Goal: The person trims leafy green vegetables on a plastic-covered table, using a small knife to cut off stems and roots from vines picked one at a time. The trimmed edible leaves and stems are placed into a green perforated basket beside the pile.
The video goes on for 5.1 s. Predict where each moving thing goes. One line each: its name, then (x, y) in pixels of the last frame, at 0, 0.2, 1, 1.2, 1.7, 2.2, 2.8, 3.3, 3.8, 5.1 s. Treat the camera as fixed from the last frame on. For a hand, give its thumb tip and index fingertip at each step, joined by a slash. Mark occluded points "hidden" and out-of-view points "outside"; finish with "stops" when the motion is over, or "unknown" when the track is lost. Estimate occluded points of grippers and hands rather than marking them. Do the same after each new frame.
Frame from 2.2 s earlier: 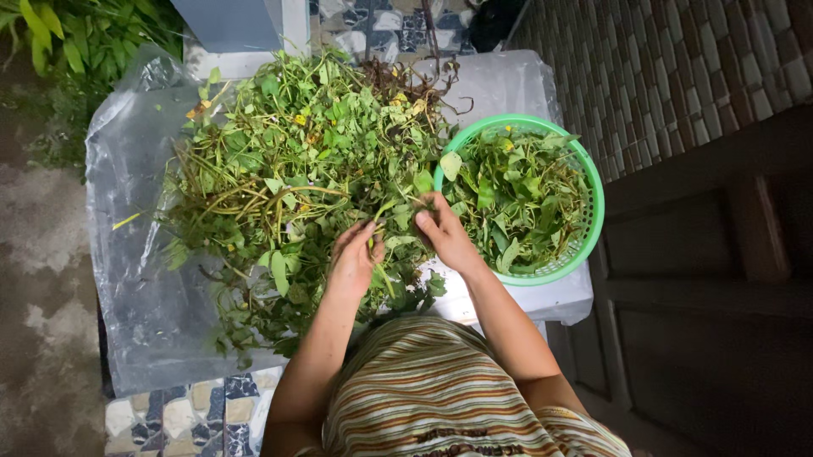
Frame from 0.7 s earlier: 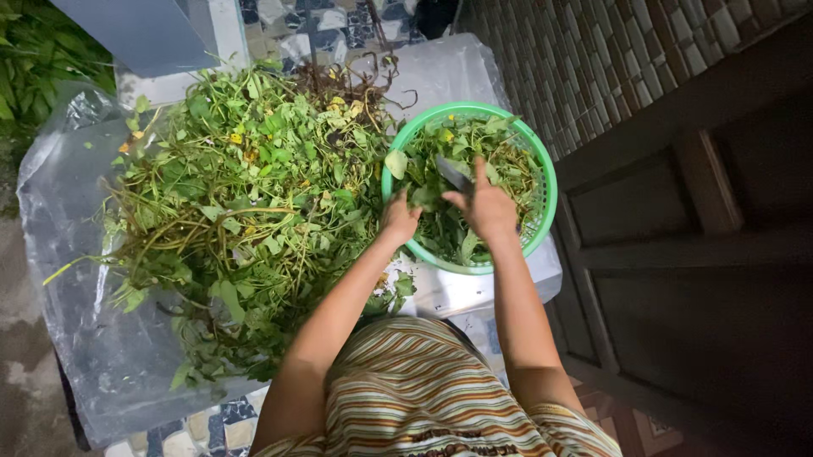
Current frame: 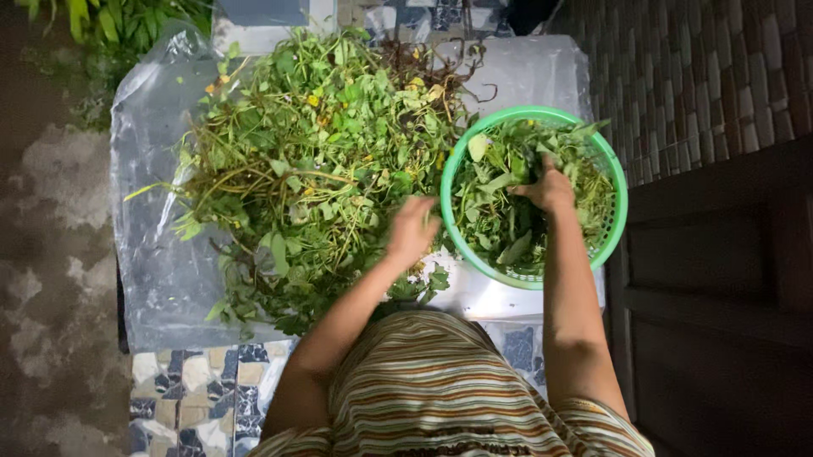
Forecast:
small knife with black handle: (533, 166) (547, 175) (380, 202) (356, 190) (415, 170) (500, 171) (420, 182) (480, 185) (459, 191) (421, 194)
long leafy vine: (311, 174) (316, 175) (353, 164) (366, 182) (373, 176) (410, 217) (377, 202) (366, 197) (428, 220) (394, 227)
left hand: (434, 220)/(435, 199) (341, 197)/(338, 189) (332, 182)/(338, 175) (343, 195)/(342, 180) (341, 187)/(345, 188) (392, 223)/(396, 220) (355, 210)/(361, 211) (342, 202)/(347, 197) (419, 232)/(412, 231) (375, 215)/(389, 202)
right hand: (506, 192)/(544, 150) (516, 190)/(550, 154) (378, 218)/(383, 173) (370, 207)/(374, 179) (417, 188)/(434, 166) (494, 174)/(521, 173) (425, 199)/(432, 185) (483, 186)/(478, 185) (465, 191)/(475, 185) (428, 203)/(425, 197)

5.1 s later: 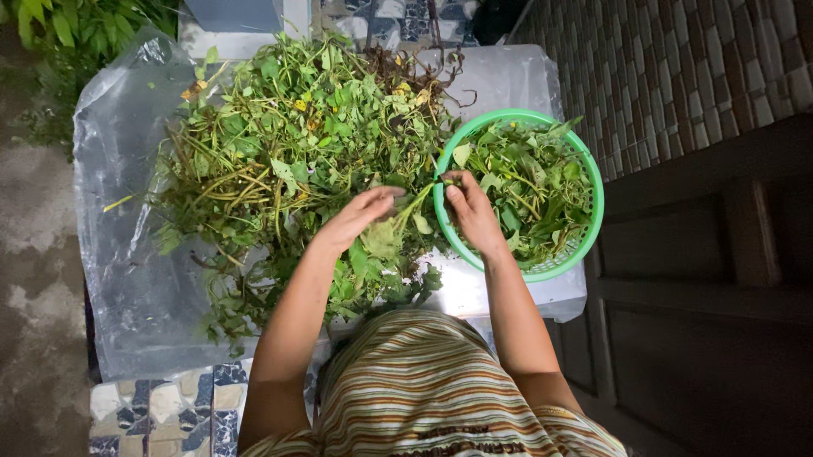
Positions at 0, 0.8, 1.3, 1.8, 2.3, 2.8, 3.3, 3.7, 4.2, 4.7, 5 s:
small knife with black handle: (440, 179) (427, 195) (461, 197) (464, 203) (539, 175) (505, 174) (398, 198) (380, 174) (412, 177) (467, 170) (499, 179)
long leafy vine: (399, 220) (416, 214) (430, 208) (457, 213) (498, 201) hidden hidden hidden hidden hidden hidden
leafy vine with thick pale stem: hidden hidden hidden hidden hidden (274, 211) (299, 189) (359, 138) (376, 183) (425, 208) (408, 204)
left hand: (391, 203)/(402, 190) (406, 216)/(411, 221) (420, 224)/(426, 217) (454, 210)/(457, 208) (504, 216)/(485, 172) (275, 203)/(264, 199) (298, 203)/(294, 197) (354, 153)/(357, 141) (360, 193)/(364, 193) (414, 218)/(414, 219) (402, 211)/(400, 213)
right hand: (448, 187)/(442, 182) (440, 201)/(449, 185) (464, 197)/(460, 187) (473, 207)/(489, 184) (530, 174)/(549, 159) (497, 178)/(507, 169) (401, 209)/(399, 196) (388, 194)/(401, 125) (421, 189)/(429, 164) (467, 179)/(485, 172) (494, 179)/(515, 166)

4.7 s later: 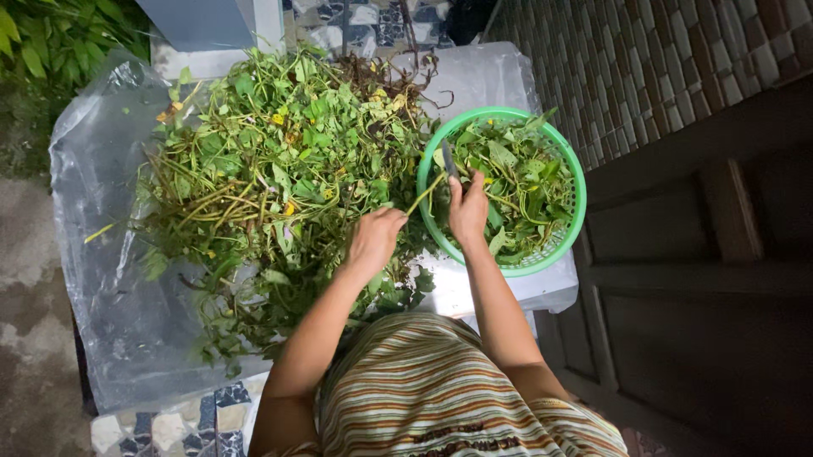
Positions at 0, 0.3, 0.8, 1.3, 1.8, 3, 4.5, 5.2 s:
small knife with black handle: (451, 166) (484, 173) (434, 175) (471, 173) (478, 171) (385, 207) (396, 199) (429, 167)
leafy vine with thick pale stem: (412, 208) (395, 205) (373, 192) (377, 195) (454, 199) hidden hidden hidden
green vine with broad leaves: hidden hidden hidden hidden hidden (276, 202) (350, 209) (380, 165)
left hand: (402, 219)/(402, 220) (389, 213)/(387, 215) (363, 200)/(370, 202) (371, 203)/(380, 207) (451, 205)/(455, 213) (291, 201)/(281, 192) (346, 210)/(350, 206) (339, 201)/(314, 178)
right hand: (452, 176)/(470, 167) (479, 173)/(499, 158) (442, 188)/(448, 174) (470, 176)/(495, 148) (479, 174)/(485, 169) (388, 218)/(392, 211) (398, 191)/(385, 177) (441, 168)/(425, 173)

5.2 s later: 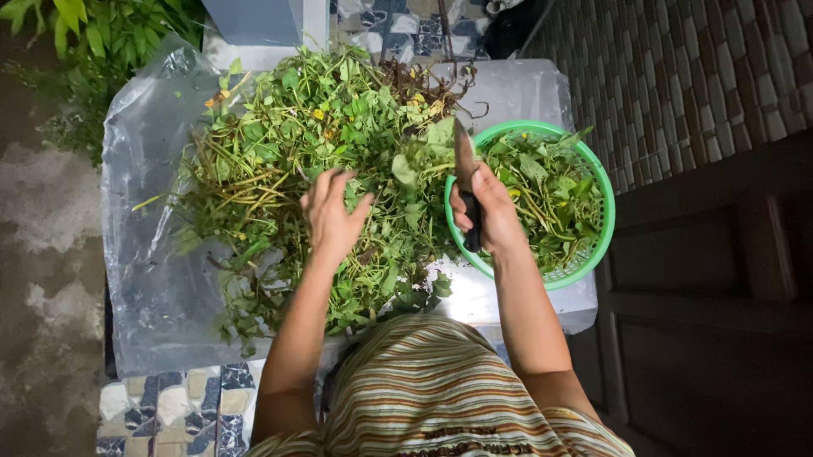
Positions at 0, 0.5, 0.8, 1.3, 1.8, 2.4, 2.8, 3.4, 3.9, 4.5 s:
small knife with black handle: (466, 171) (443, 179) (458, 174) (440, 208) (457, 191) (561, 181) (540, 180) (435, 199) (446, 192) (412, 186)
green vine with broad leaves: (419, 165) (413, 185) (437, 201) (432, 213) (439, 215) (490, 188) hidden hidden hidden hidden
thin curved leafy vine: hidden hidden hidden hidden hidden hidden hidden (332, 212) (361, 170) (402, 208)
left hand: (373, 197)/(351, 172) (406, 198)/(396, 190) (437, 211)/(427, 208) (434, 217)/(437, 210) (432, 223)/(427, 219) (482, 194)/(476, 184) (484, 229)/(484, 198) (356, 243)/(351, 236) (337, 176)/(331, 168) (396, 215)/(398, 210)
right hand: (479, 173)/(461, 177) (451, 198)/(463, 171) (462, 190)/(478, 175) (455, 223)/(458, 192) (462, 202)/(472, 190) (561, 172)/(601, 155) (518, 187)/(548, 159) (438, 217)/(445, 203) (447, 196)/(440, 178) (416, 200)/(423, 184)

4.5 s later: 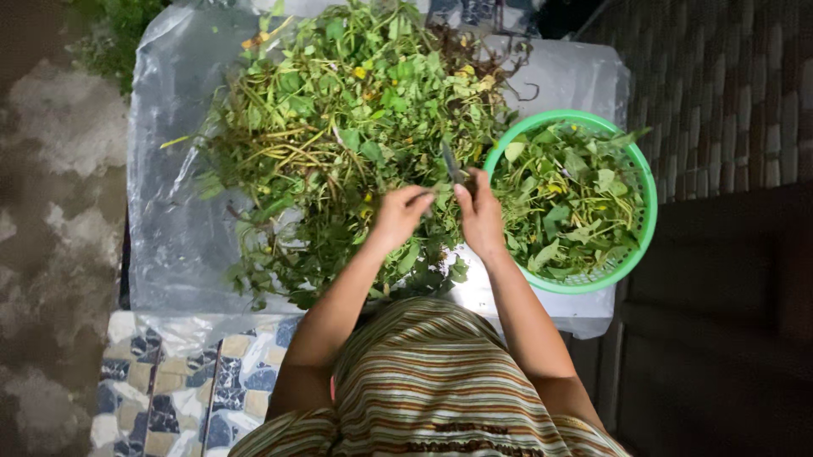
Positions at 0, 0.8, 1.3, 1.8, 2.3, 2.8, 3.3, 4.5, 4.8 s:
small knife with black handle: (455, 171) (519, 175) (498, 175) (485, 181) (496, 197) (525, 165) (585, 165) (584, 185) (503, 197)
long yellowish vine: hidden (302, 158) (290, 146) (376, 151) (375, 121) (410, 147) (431, 177) (459, 206) (468, 202)
left hand: (431, 199)/(434, 194) (335, 169)/(336, 168) (342, 144)/(341, 136) (467, 157)/(466, 147) (433, 122)/(433, 116) (402, 148)/(387, 132) (429, 182)/(430, 183) (451, 207)/(450, 211) (462, 199)/(460, 202)
right hand: (456, 187)/(466, 171) (515, 185)/(526, 165) (499, 189)/(516, 163) (489, 182)/(471, 170) (514, 193)/(499, 171) (529, 167)/(521, 167) (586, 160)/(587, 163) (589, 176)/(603, 173) (508, 206)/(508, 182)

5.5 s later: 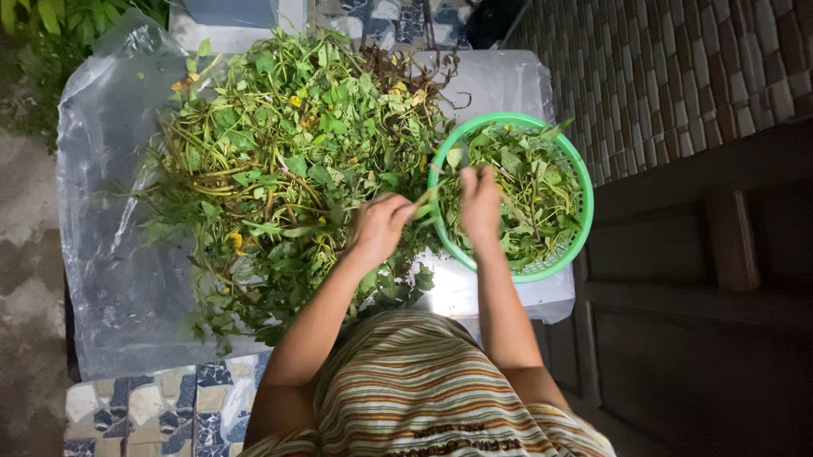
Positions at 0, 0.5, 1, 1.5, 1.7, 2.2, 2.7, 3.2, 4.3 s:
small knife with black handle: (465, 165) (454, 180) (439, 190) (482, 200) (520, 181) (530, 166) (488, 165) (445, 169) (445, 215)
long yellowish vine: (422, 203) (438, 204) (423, 216) (435, 214) (402, 157) hidden hidden hidden hidden
slender leafy vine: hidden hidden hidden hidden hidden (325, 196) (382, 156) (414, 174) (435, 216)
left hand: (408, 206)/(407, 208) (431, 218)/(428, 190) (423, 212)/(421, 208) (443, 184)/(443, 180) (392, 155)/(390, 147) (332, 200)/(326, 199) (365, 177)/(367, 176) (390, 185)/(394, 177) (428, 220)/(429, 218)
right hand: (466, 169)/(467, 171) (456, 181)/(453, 192) (442, 204)/(461, 205) (475, 199)/(485, 207) (511, 179)/(535, 179) (518, 176)/(556, 158) (491, 188)/(510, 154) (453, 186)/(458, 171) (455, 224)/(459, 204)

